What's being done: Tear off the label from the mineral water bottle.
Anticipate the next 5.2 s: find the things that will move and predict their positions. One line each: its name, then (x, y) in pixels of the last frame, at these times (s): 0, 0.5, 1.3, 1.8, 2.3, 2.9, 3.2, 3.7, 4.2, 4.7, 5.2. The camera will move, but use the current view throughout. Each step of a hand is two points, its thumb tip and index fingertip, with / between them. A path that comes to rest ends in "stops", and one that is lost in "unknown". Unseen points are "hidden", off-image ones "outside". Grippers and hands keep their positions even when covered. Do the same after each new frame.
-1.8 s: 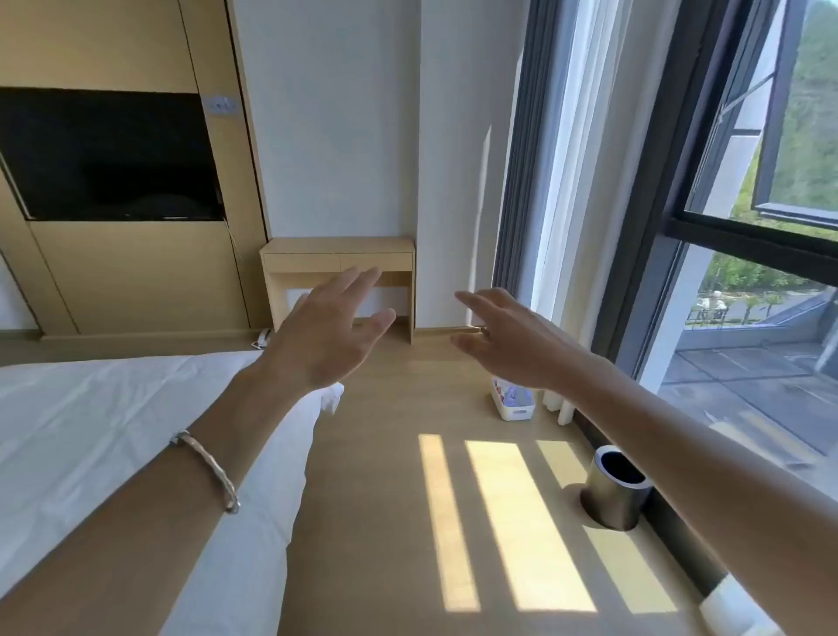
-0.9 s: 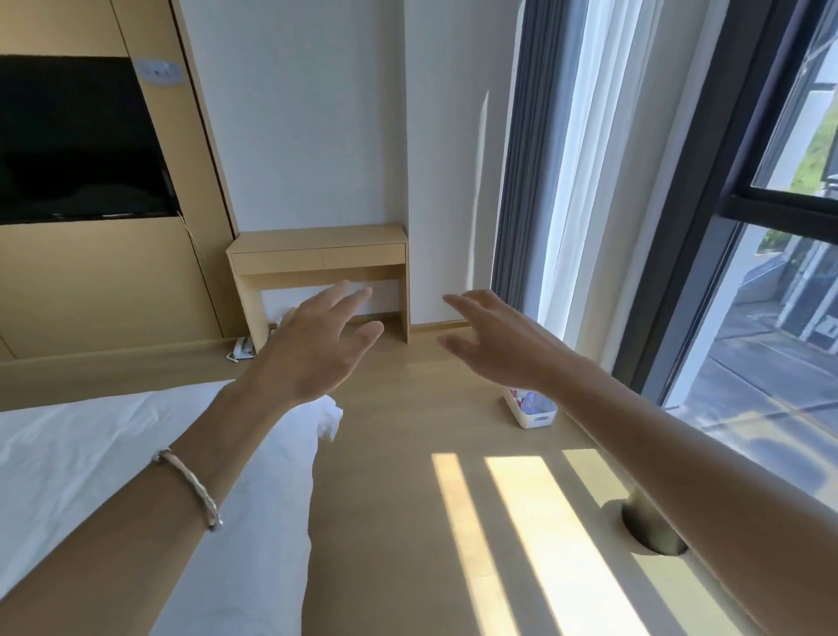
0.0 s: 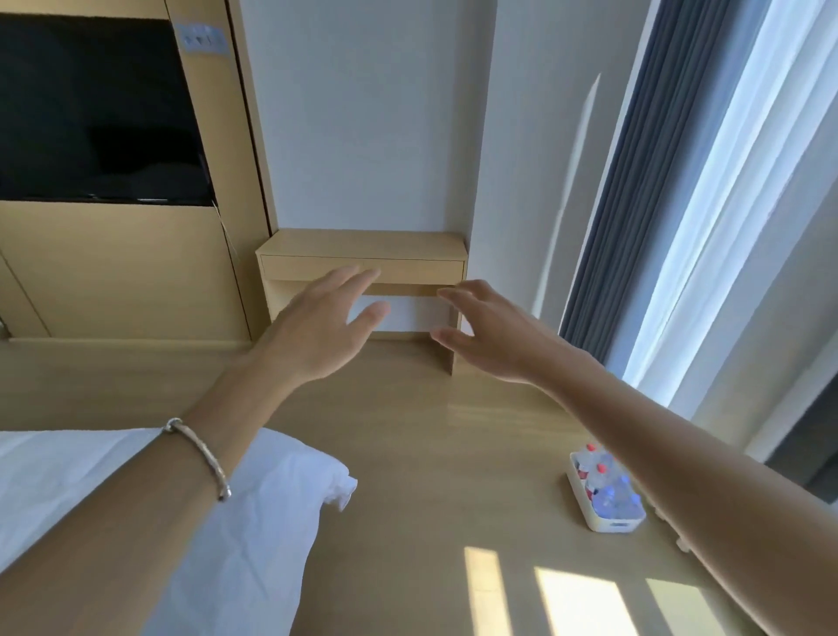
left hand: (383, 297)/(377, 262) (472, 228)/(473, 211) (579, 206)/(580, 197) (659, 203)/(672, 196) (703, 243)/(723, 244) (680, 282)/(694, 284) (653, 341)/(664, 345) (608, 418)/(617, 421) (608, 438)/(617, 441) (585, 448)/(600, 454) (608, 434)/(611, 438)
right hand: (430, 325)/(437, 283) (493, 252)/(503, 231) (590, 216)/(597, 208) (676, 218)/(694, 213) (707, 266)/(733, 271) (687, 298)/(708, 303) (658, 361)/(671, 369) (612, 434)/(622, 440) (617, 439)/(628, 444) (618, 448)/(625, 454) (607, 446)/(613, 445)

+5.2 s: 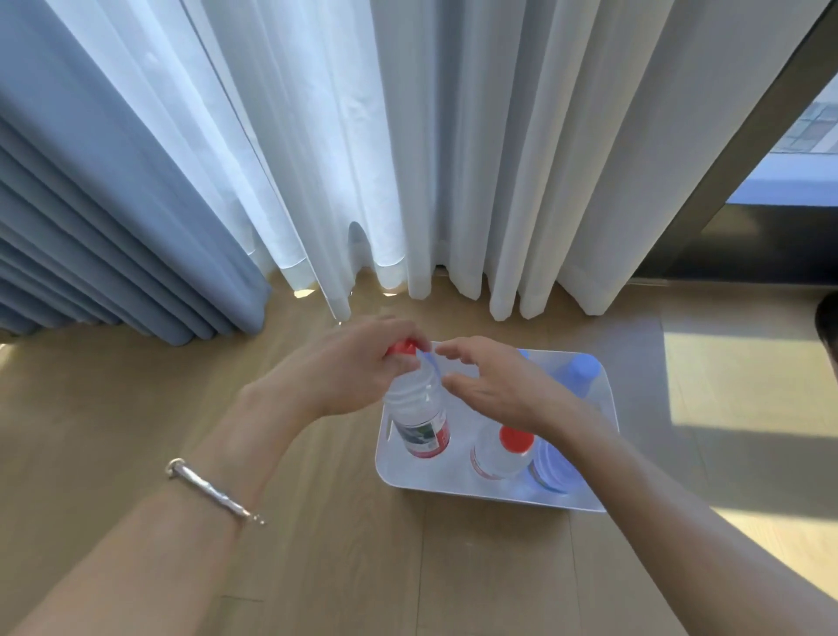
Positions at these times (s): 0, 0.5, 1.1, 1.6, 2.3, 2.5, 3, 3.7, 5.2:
clear water bottle with red cap: (418, 404) (409, 341) (430, 309) (443, 296) (419, 294) (424, 291) (446, 320) (446, 324) (472, 301)
red and white bottle label: (423, 434) (405, 389) (432, 342) (439, 324) (419, 319) (421, 316) (442, 345) (442, 360) (454, 338)
left hand: (412, 346)/(432, 348) (383, 199)/(384, 178) (478, 315)/(456, 288) (463, 281)/(452, 259) (484, 309)/(425, 257) (475, 319)/(435, 268) (482, 307)/(470, 293) (451, 304)/(409, 242) (426, 298)/(417, 340)
right hand: (443, 375)/(430, 343) (362, 344)/(387, 281) (462, 246)/(451, 246) (483, 266)/(419, 281) (485, 273)/(452, 254) (478, 271)/(453, 256) (483, 274)/(433, 277) (459, 277)/(424, 276) (492, 253)/(454, 277)

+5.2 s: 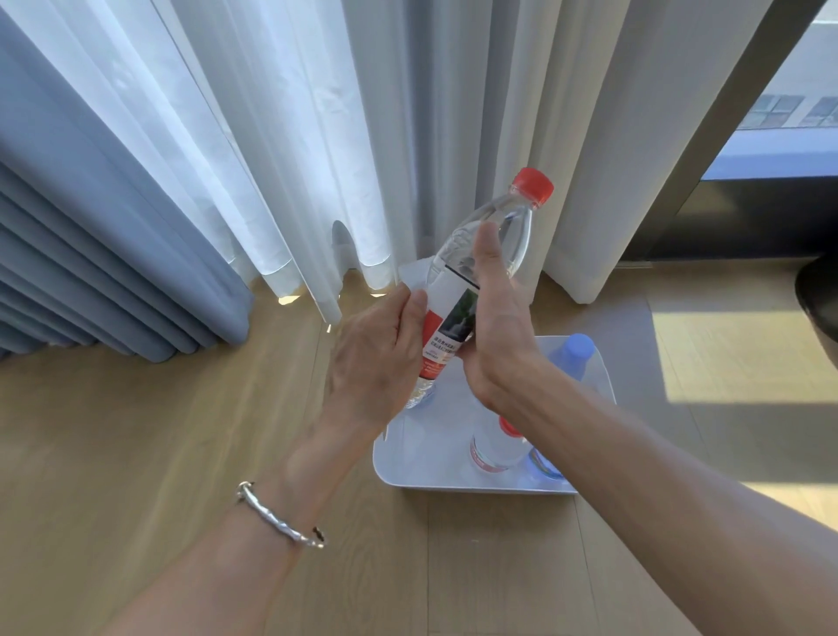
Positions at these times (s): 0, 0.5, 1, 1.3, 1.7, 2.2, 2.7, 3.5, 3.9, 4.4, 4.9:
clear water bottle with red cap: (461, 286) (449, 313) (457, 312) (451, 311) (420, 313) (359, 294) (350, 301) (328, 280) (344, 295) (327, 300) (281, 305)
red and white bottle label: (445, 319) (420, 316) (455, 334) (450, 341) (423, 344) (407, 322) (428, 323) (411, 315) (429, 345) (400, 330) (467, 305)
left hand: (413, 277)/(407, 324) (358, 266)/(384, 269) (436, 242)/(460, 243) (445, 276)/(445, 299) (434, 287)/(444, 292) (359, 257)/(387, 284) (395, 279)/(388, 296) (375, 267)/(337, 267) (389, 284)/(353, 279) (376, 280)/(341, 281) (300, 250)/(290, 294)
right hand: (478, 227)/(441, 258) (494, 235)/(440, 270) (487, 226)/(431, 269) (478, 228)/(423, 268) (461, 235)/(395, 272) (423, 294)/(429, 326) (462, 263)/(463, 294) (437, 283)/(439, 293) (465, 334)/(455, 329) (395, 307)/(431, 316) (466, 280)/(454, 250)

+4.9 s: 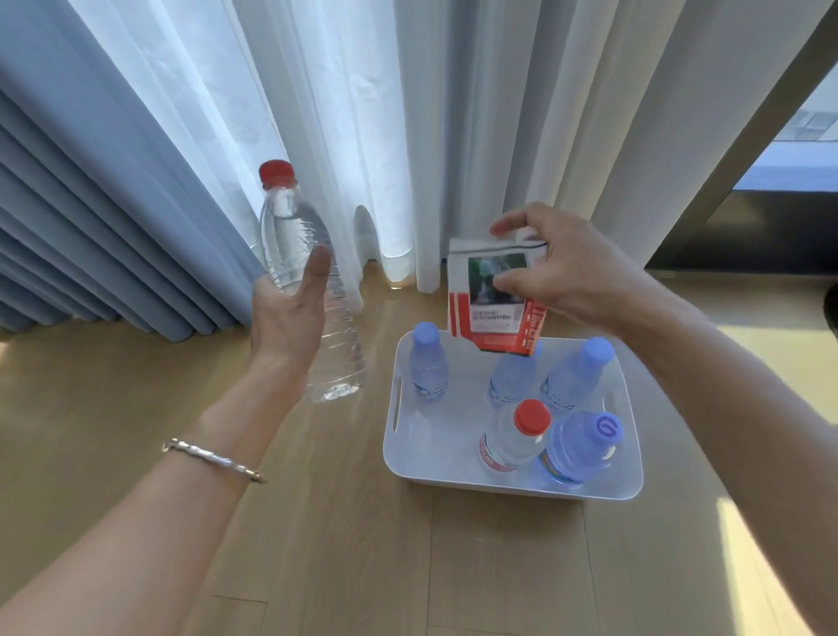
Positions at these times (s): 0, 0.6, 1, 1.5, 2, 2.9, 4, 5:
clear water bottle with red cap: (309, 286) (383, 316) (404, 367) (432, 408) (431, 418) (445, 433) stops
clear water bottle with red cap: (515, 435) (515, 435) (515, 435) (515, 435) (515, 435) (547, 391) (491, 306) (502, 298)
red and white bottle label: (495, 296) (474, 373) (465, 404) (473, 405) (475, 412) (505, 433) stops
red and white bottle label: hidden hidden hidden hidden hidden (533, 427) (488, 326) (496, 322)
left hand: (331, 233)/(315, 277) (427, 340)/(398, 300) (433, 408)/(423, 350) (447, 455)/(449, 392) (452, 455)/(442, 375) (524, 397)/(556, 333) (499, 240)/(488, 250) (493, 278)/(482, 265)
right hand: (494, 273)/(483, 241) (444, 360)/(426, 370) (456, 384)/(455, 395) (452, 389)/(434, 393) (453, 386)/(438, 387) (538, 352)/(523, 350) (527, 251)/(458, 272) (499, 249)/(509, 268)

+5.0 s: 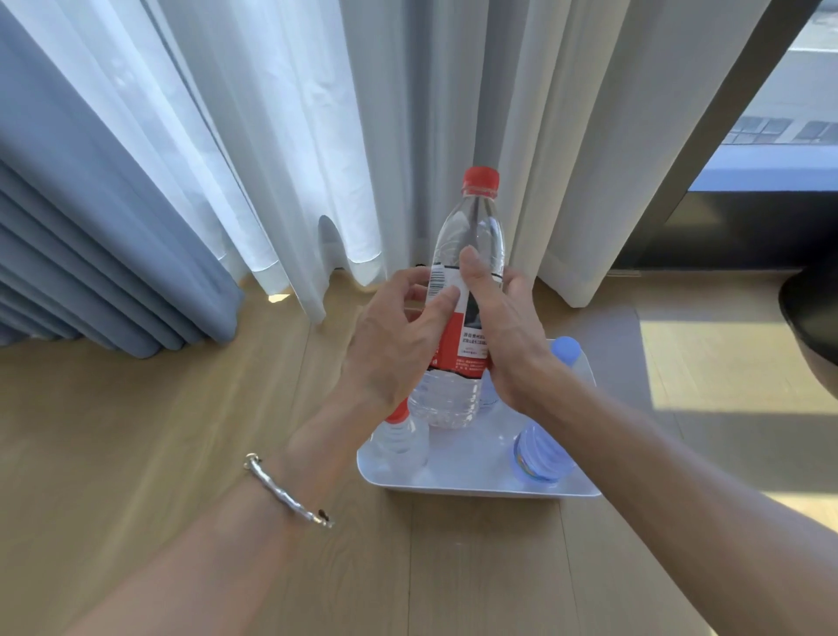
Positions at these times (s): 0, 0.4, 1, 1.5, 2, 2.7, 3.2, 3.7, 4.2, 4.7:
clear water bottle with red cap: (462, 302) (461, 296) (473, 289) (484, 286) (473, 287) (471, 277) (430, 278) (418, 299) (372, 262) (368, 265)
red and white bottle label: (460, 325) (460, 330) (457, 309) (470, 315) (440, 304) (468, 317) (434, 324) (415, 335) (418, 302) (418, 309)
left hand: (453, 282)/(442, 270) (435, 263)/(432, 289) (398, 267)/(412, 278) (463, 282)/(447, 311) (378, 268)/(379, 264) (485, 245)/(467, 262) (460, 276)/(430, 275) (410, 275)/(442, 284) (407, 252)/(399, 252) (419, 265)/(386, 248)
right hand: (458, 253)/(472, 272) (452, 254)/(471, 262) (486, 222)/(457, 261) (505, 224)/(472, 255) (516, 226)/(454, 246) (494, 216)/(451, 252) (474, 224)/(421, 252) (454, 296)/(431, 290) (465, 259)/(477, 272) (439, 276)/(465, 295)

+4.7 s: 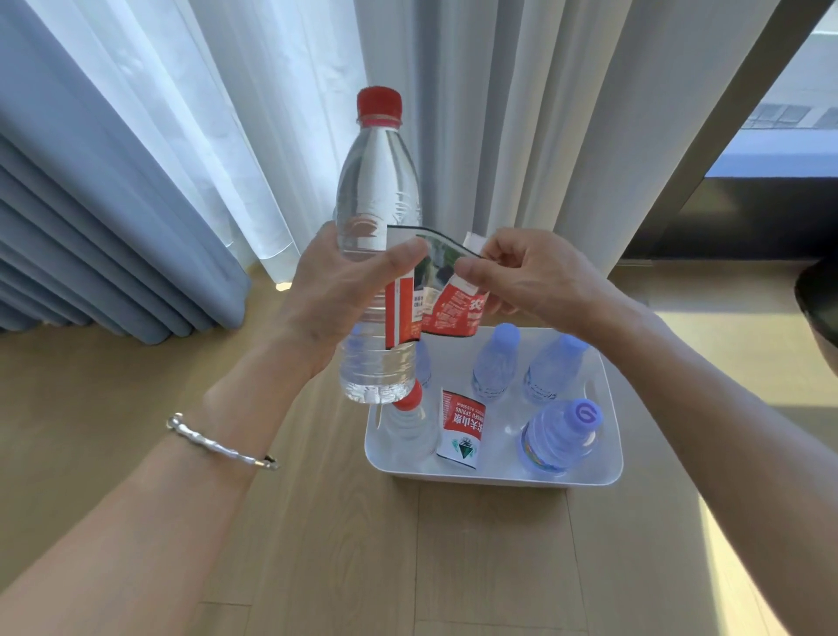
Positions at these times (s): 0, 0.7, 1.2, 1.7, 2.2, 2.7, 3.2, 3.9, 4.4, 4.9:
clear water bottle with red cap: (378, 249) (315, 248) (376, 248) (408, 280) (404, 264) (473, 270) (516, 354) (506, 412) (492, 441) (492, 441)
red and white bottle label: (435, 286) (483, 258) (488, 280) (474, 317) (492, 409) (497, 460) stops
large blue-tinted water bottle: (560, 435) (560, 435) (560, 435) (560, 435) (560, 435) (560, 435) (560, 435) (560, 435) (565, 441) (575, 398)
left hand: (431, 248)/(396, 232) (350, 191)/(303, 227) (382, 185)/(404, 239) (431, 233)/(437, 259) (426, 229)/(421, 245) (512, 288)/(465, 252) (531, 383)/(522, 350) (501, 439)/(492, 398) (533, 387)/(505, 331) (565, 387)/(547, 318)
right hand: (449, 261)/(476, 281) (493, 237)/(537, 244) (487, 255)/(509, 244) (452, 282)/(462, 275) (508, 368)/(491, 369) (489, 277)/(478, 308) (511, 245)/(475, 313) (496, 369)/(490, 384) (542, 433)/(555, 408) (581, 350)/(559, 344)

